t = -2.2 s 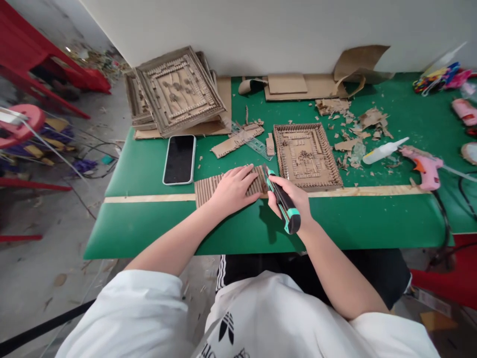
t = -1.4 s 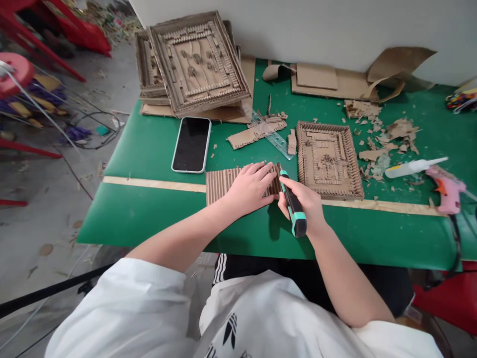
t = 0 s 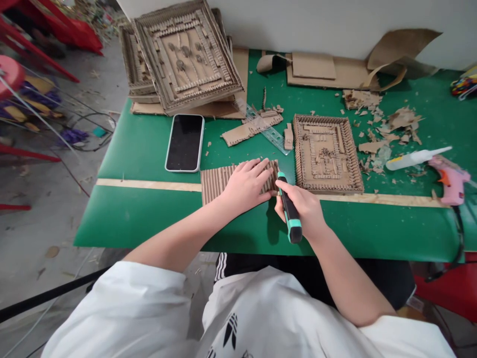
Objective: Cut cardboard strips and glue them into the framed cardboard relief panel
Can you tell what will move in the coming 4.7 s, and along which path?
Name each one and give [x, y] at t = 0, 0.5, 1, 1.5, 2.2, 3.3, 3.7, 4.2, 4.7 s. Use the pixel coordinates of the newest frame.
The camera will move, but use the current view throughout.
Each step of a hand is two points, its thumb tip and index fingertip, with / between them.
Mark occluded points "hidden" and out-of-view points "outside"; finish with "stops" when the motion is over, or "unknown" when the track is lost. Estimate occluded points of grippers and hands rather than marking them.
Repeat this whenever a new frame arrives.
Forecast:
black and teal utility knife: [288, 207] [290, 210] [292, 217] [295, 227] [306, 242] [298, 226] [297, 236] [303, 239] [302, 242]
right hand: [280, 198]/[277, 182] [282, 201]/[278, 185] [285, 207]/[280, 193] [286, 215]/[282, 201] [293, 225]/[292, 211] [287, 214]/[284, 199] [287, 223]/[283, 208] [293, 226]/[291, 213] [293, 230]/[289, 217]

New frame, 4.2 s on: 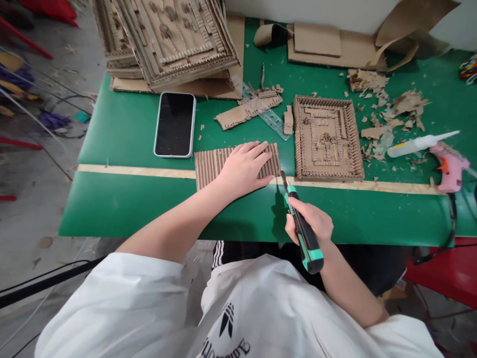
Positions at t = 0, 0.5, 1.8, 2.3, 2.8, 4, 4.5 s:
black and teal utility knife: [302, 226] [300, 229] [304, 213] [298, 220] [302, 218] [304, 212] [300, 210]
right hand: [292, 213]/[290, 200] [291, 217]/[288, 205] [291, 203]/[289, 189] [286, 207]/[284, 194] [289, 206]/[287, 193] [291, 198]/[288, 186] [286, 198]/[284, 184]

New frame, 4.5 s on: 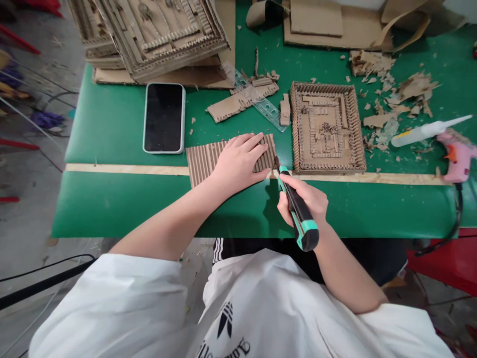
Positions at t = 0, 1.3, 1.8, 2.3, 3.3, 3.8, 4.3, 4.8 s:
corrugated cardboard sheet: [231, 161] [231, 162] [231, 162] [232, 161] [231, 161] [230, 161] [196, 137] [236, 143]
black and teal utility knife: [297, 206] [295, 218] [296, 219] [310, 216] [294, 207] [326, 224] [263, 170] [266, 166]
left hand: [267, 170]/[268, 149] [267, 169]/[267, 148] [266, 169]/[267, 148] [267, 169]/[267, 149] [267, 169]/[268, 148] [266, 171]/[265, 147] [252, 158]/[252, 119] [282, 171]/[291, 130]
right hand: [282, 193]/[280, 178] [285, 205]/[279, 191] [287, 208]/[281, 194] [292, 201]/[290, 186] [283, 197]/[277, 181] [301, 204]/[308, 184] [271, 161]/[263, 154] [297, 146]/[293, 148]

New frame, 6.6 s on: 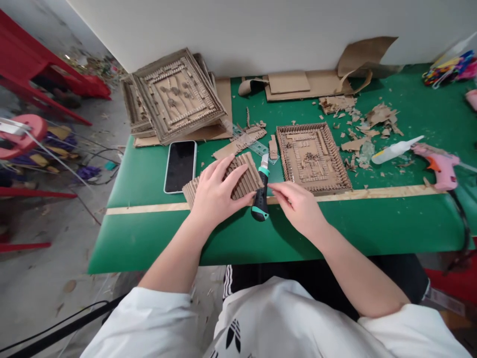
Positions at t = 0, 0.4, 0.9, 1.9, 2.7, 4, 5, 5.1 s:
corrugated cardboard sheet: [224, 183] [213, 193] [218, 195] [220, 196] [221, 197] stops
black and teal utility knife: [262, 189] [260, 188] [283, 198] [264, 197] [272, 224] [261, 195] [261, 204] [261, 204]
left hand: [249, 190]/[245, 167] [245, 191]/[240, 173] [249, 196]/[245, 176] [251, 196]/[247, 178] [252, 197]/[247, 177] [252, 193]/[245, 171] stops
right hand: [273, 194]/[265, 188] [267, 199]/[255, 195] [266, 210]/[271, 186] [256, 192]/[254, 185] [265, 218]/[263, 211] [255, 191]/[252, 183] [254, 198]/[251, 190] [255, 199]/[252, 191]

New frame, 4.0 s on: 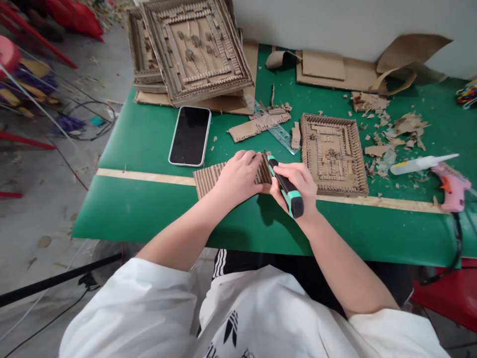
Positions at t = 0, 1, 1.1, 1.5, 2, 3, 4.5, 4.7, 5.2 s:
corrugated cardboard sheet: [233, 177] [234, 178] [234, 178] [234, 178] [234, 179] [235, 177] [222, 153] [223, 155] [228, 161]
black and teal utility knife: [284, 185] [282, 194] [282, 194] [285, 198] [288, 208] [293, 227] [308, 229] [315, 218] [296, 188]
left hand: [265, 180]/[261, 156] [268, 183]/[260, 156] [268, 183]/[260, 156] [269, 183]/[261, 156] [267, 184]/[259, 155] [269, 185]/[259, 154] [259, 147]/[252, 144] [261, 148]/[254, 143] [268, 149]/[258, 150]
right hand: [275, 179]/[275, 170] [273, 187]/[273, 177] [273, 188]/[274, 178] [276, 193]/[277, 184] [278, 201]/[279, 193] [285, 220]/[285, 212] [311, 233]/[299, 214] [309, 228]/[307, 206] [299, 201]/[301, 164]

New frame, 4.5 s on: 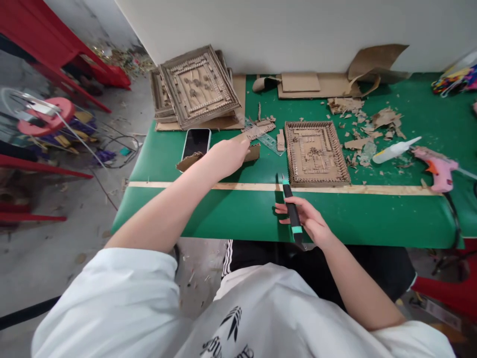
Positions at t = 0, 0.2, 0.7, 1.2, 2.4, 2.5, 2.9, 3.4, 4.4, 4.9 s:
corrugated cardboard sheet: [219, 159] [220, 161] [224, 165] [223, 166] [222, 165] [222, 165] [222, 163] [220, 165] [227, 188] [230, 181]
black and teal utility knife: [293, 214] [296, 202] [277, 179] [277, 178] [271, 177] [272, 177] [272, 180] [270, 184] [283, 188] [273, 188]
left hand: [247, 151]/[243, 150] [249, 152]/[245, 149] [255, 152]/[248, 154] [254, 153]/[247, 155] [253, 152]/[248, 153] [253, 152]/[247, 153] [254, 151]/[246, 151] [253, 152]/[246, 152] [255, 184]/[255, 170] [255, 193]/[250, 170]
right hand: [296, 217]/[285, 203] [291, 211]/[290, 194] [281, 189]/[278, 159] [280, 190]/[277, 162] [271, 187]/[271, 162] [271, 188]/[271, 162] [270, 188]/[270, 164] [269, 191]/[269, 169] [286, 193]/[286, 170] [275, 191]/[269, 171]

